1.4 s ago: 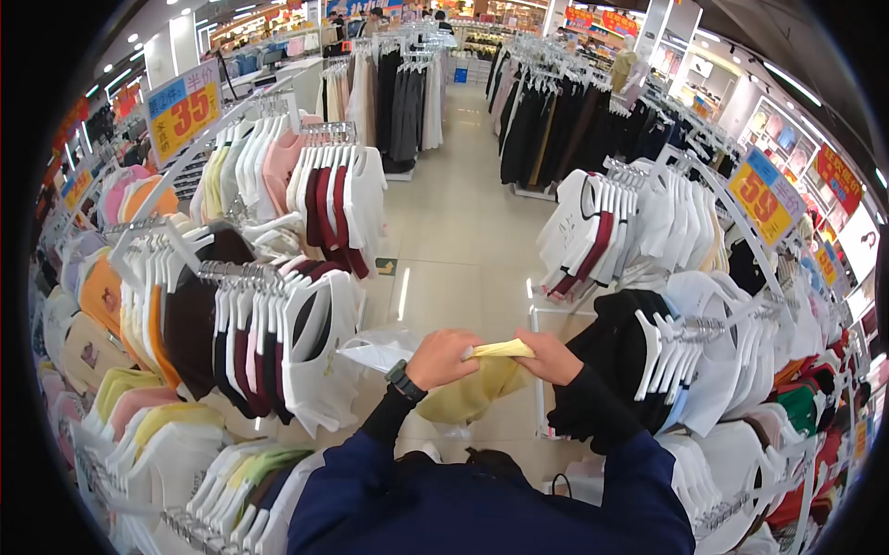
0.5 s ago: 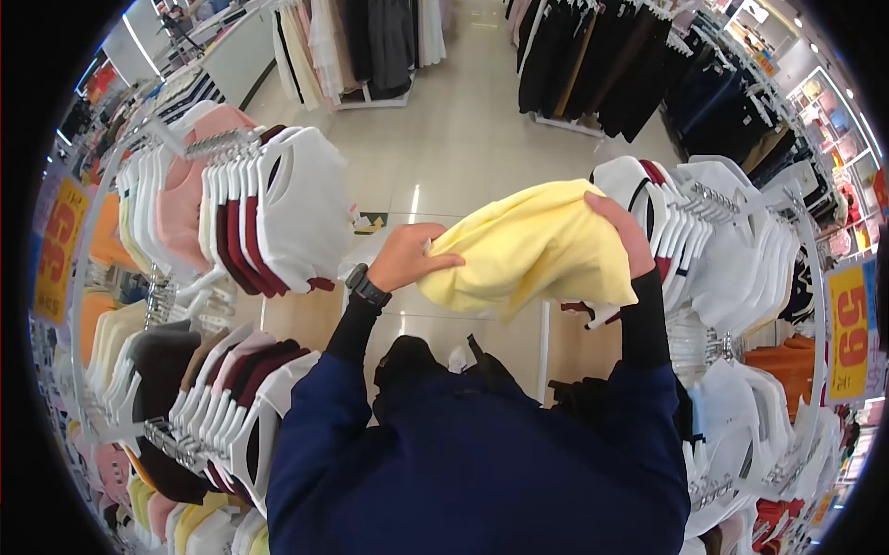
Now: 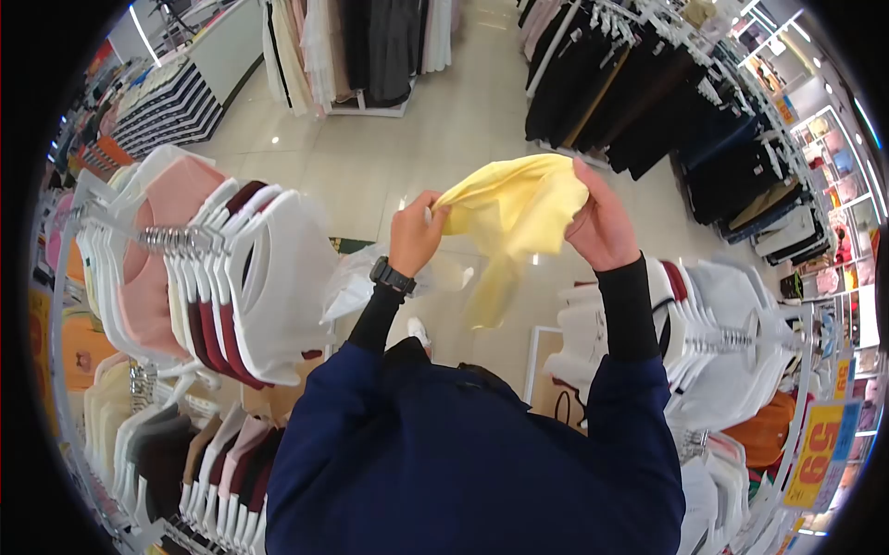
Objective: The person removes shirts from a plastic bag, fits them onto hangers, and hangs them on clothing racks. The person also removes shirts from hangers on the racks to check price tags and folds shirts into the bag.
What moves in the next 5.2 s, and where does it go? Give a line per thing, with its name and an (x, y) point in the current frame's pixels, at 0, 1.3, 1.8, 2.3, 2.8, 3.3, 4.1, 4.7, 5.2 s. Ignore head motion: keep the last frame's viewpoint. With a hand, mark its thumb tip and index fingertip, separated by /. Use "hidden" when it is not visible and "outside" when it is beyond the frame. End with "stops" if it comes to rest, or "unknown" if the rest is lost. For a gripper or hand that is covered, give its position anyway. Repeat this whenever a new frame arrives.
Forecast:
yellow shirt: (511, 215) (314, 65) (214, 84) (167, 110) (132, 152) (106, 193) (76, 255) (66, 311) (80, 347)
translucent plastic bag: (356, 284) (301, 79) (227, 95) (185, 99) (159, 146) (113, 192) (69, 270) (66, 328) (67, 364)
left hand: (449, 206)/(445, 201) (290, 61)/(293, 67) (212, 96)/(213, 100) (153, 126)/(156, 118) (137, 160)/(138, 165) (101, 190)/(101, 196) (64, 285)/(63, 289) (58, 336)/(60, 340) (61, 350)/(62, 354)
right hand: (583, 159)/(551, 163) (319, 49)/(306, 71) (210, 74)/(205, 82) (172, 97)/(167, 110) (130, 134)/(127, 142) (106, 190)/(108, 201) (73, 248)/(74, 257) (61, 314)/(66, 322) (82, 353)/(85, 359)

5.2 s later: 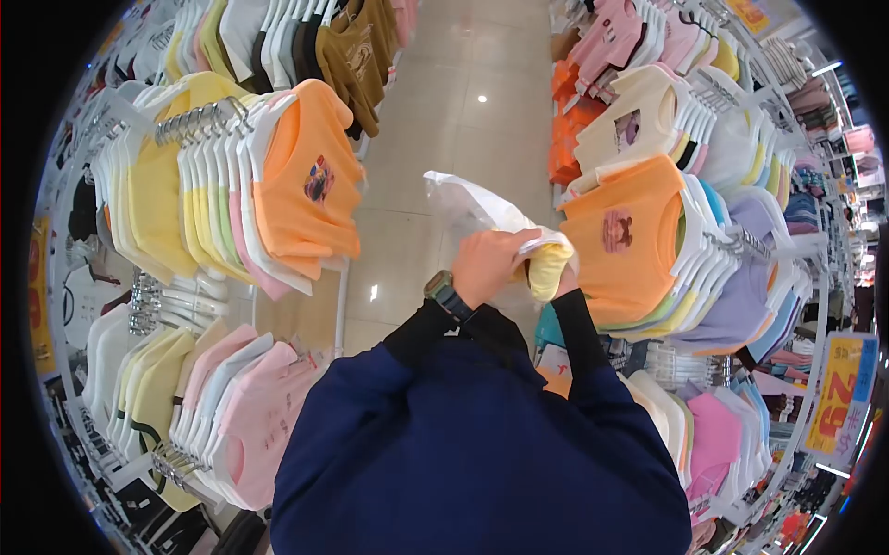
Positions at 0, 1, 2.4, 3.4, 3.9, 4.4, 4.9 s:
yellow shirt: (547, 269) (490, 141) outside outside outside hidden hidden
translucent plastic bag: (479, 215) (558, 78) outside outside outside outside outside
left hand: (537, 251)/(544, 238) (541, 54)/(537, 59) outside outside outside outside outside
right hand: (527, 257)/(520, 246) (505, 143)/(508, 131) outside outside outside outside outside

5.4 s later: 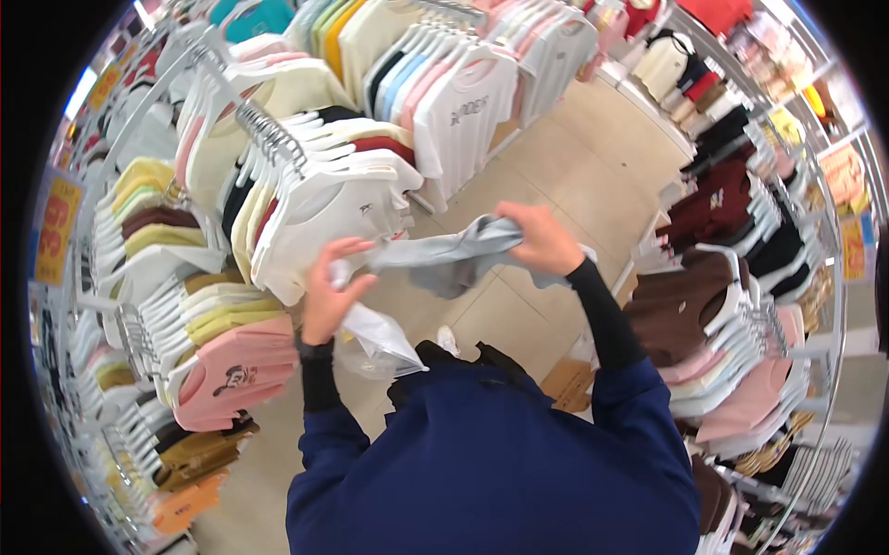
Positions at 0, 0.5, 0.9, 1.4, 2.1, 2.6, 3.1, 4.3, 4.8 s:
yellow shirt: hidden hidden hidden (363, 285) (361, 322) (361, 346) hidden (353, 345) (378, 336)
translucent plastic bag: (378, 344) (431, 321) (447, 298) (445, 294) (407, 307) (367, 333) (386, 326) (364, 331) (387, 330)
light grey shirt: (456, 257) (431, 246) (425, 247) (434, 209) (391, 256) (364, 243) (357, 297) (344, 297) (354, 295)
white plastic hanger: hidden hidden hidden hidden hidden hidden (323, 167) (405, 223) (385, 268)
left hand: (376, 279)/(358, 235) (427, 249)/(423, 230) (396, 250)/(393, 240) (398, 249)/(369, 242) (350, 265)/(344, 256) (294, 297)/(288, 290) (322, 287)/(318, 289) (289, 298)/(284, 299) (331, 284)/(312, 279)
right hand: (504, 241)/(496, 224) (432, 256)/(423, 215) (461, 253)/(446, 246) (414, 232)/(402, 225) (416, 232)/(399, 228) (417, 181)/(394, 184) (327, 176)/(321, 158) (434, 223)/(431, 218) (406, 272)/(392, 255)

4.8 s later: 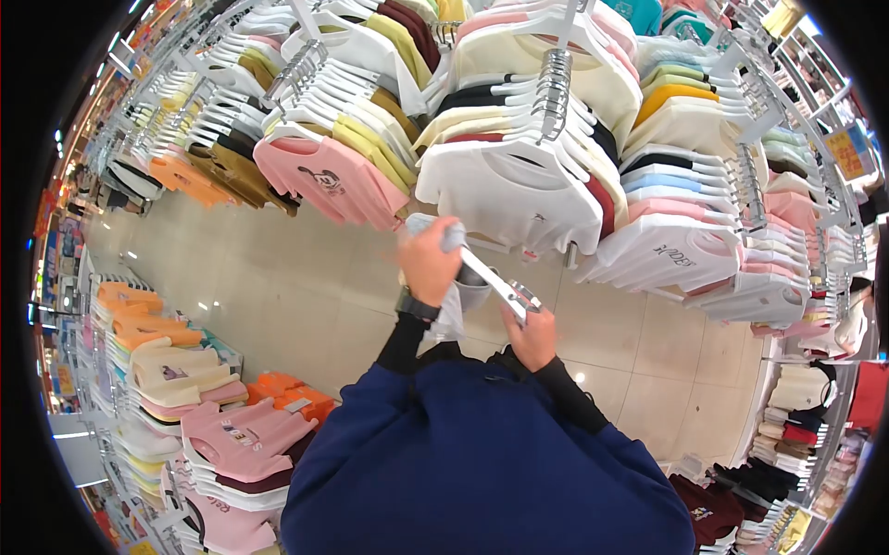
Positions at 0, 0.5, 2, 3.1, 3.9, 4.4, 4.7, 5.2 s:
yellow shirt: (437, 312) (463, 339) hidden hidden hidden hidden (412, 296) hidden
translucent plastic bag: (447, 316) (470, 346) (435, 327) (446, 321) (451, 331) (430, 300) (422, 291) (430, 307)
light grey shirt: (461, 271) (491, 260) (458, 292) (484, 270) (485, 270) (506, 252) stops
white plastic hanger: (500, 284) (523, 266) (481, 269) (489, 254) (502, 258) (549, 222) (549, 226) (525, 222)
left hand: (459, 243)/(454, 224) (487, 277)/(478, 243) (434, 271)/(444, 248) (446, 261)/(451, 237) (467, 270)/(477, 247) (432, 219)/(433, 211) (433, 221)/(432, 199) (455, 235)/(455, 214)
right hand: (507, 305)/(515, 284) (516, 287)/(528, 266) (532, 301)/(534, 297) (562, 272)/(559, 257) (544, 287)/(543, 264) (590, 265)/(599, 249) (598, 267)/(604, 250) (582, 261)/(585, 244)

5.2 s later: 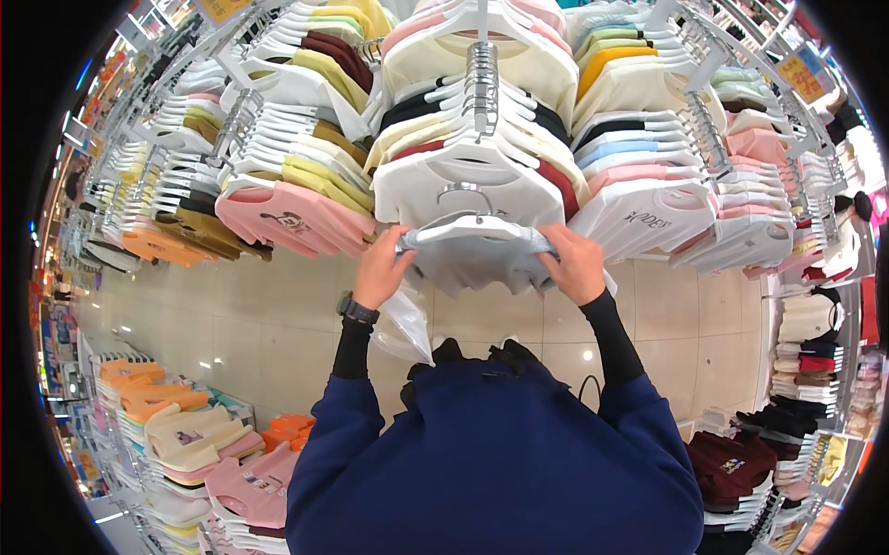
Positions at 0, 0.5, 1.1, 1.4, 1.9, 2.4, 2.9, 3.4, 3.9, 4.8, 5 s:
yellow shirt: hidden hidden (389, 283) (428, 282) (463, 304) (502, 330) (544, 337) (614, 362) (681, 326) (577, 356) (460, 389)
translucent plastic bag: (404, 327) (403, 313) (397, 283) (424, 273) (440, 285) (498, 320) (523, 338) (606, 351) (691, 335) (577, 351) (473, 387)
light grey shirt: (476, 258) (476, 259) (477, 225) (482, 220) (476, 213) stops
white plastic hanger: (476, 225) (458, 206) (478, 168) (482, 170) (474, 161) stops
left hand: (413, 253)/(409, 232) (393, 240)/(389, 223) (418, 200)/(409, 188) (427, 198)/(419, 187) (400, 235)/(394, 221) (450, 273)/(444, 239) (464, 306)/(466, 302) (553, 307)/(555, 308) (677, 279)/(680, 283) (515, 335)/(526, 342) (411, 379)/(420, 391)
right hand: (542, 251)/(542, 233) (557, 242)/(565, 223) (543, 213)/(548, 195) (547, 204)/(549, 186) (570, 266)/(574, 255) (529, 315)/(530, 300) (582, 325)/(583, 332) (659, 345)/(655, 351) (706, 353)/(703, 357) (627, 350)/(628, 351) (527, 355)/(532, 358)

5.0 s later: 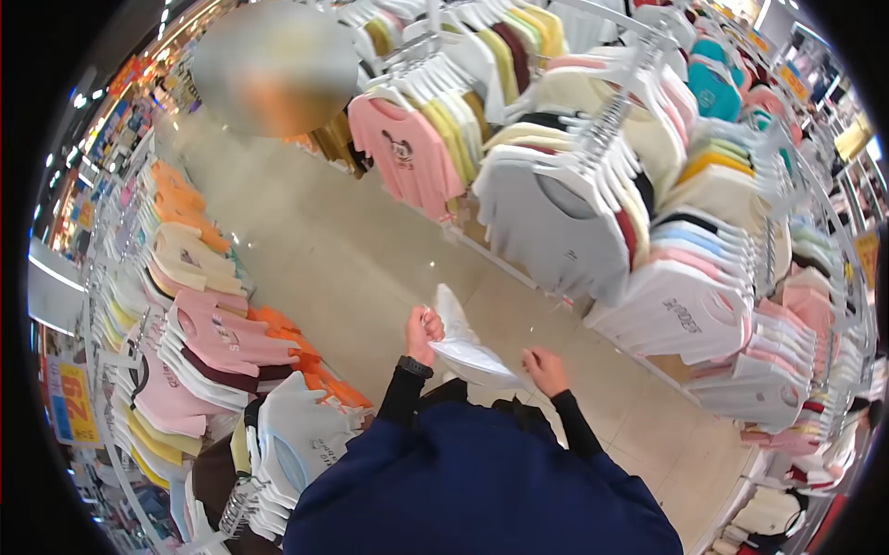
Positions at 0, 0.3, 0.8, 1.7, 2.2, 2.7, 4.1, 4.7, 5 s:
yellow shirt: (457, 339) (341, 293) hidden hidden hidden hidden hidden hidden hidden
translucent plastic bag: (467, 347) (384, 336) (344, 273) (331, 141) (331, 164) (311, 188) (292, 197) (293, 202) (291, 215)
pink Mickey Mouse shirt: (403, 155) (403, 155) (403, 155) (404, 154) (409, 180) (401, 187) (381, 146) stops
left hand: (423, 306)/(424, 320) (355, 296)/(356, 310) (316, 242)/(313, 256) (353, 113)/(355, 99) (346, 140)/(350, 139) (327, 162)/(327, 166) (317, 156)/(325, 159) (313, 161)/(318, 165) (311, 190)/(321, 178)
right hand: (526, 353)/(528, 361) (420, 317)/(429, 325) (404, 193)/(406, 191) (421, 146)/(430, 138) (404, 190)/(410, 195) (390, 211)/(396, 216) (319, 186)/(323, 181) (328, 180)/(325, 184) (329, 179)/(328, 182)

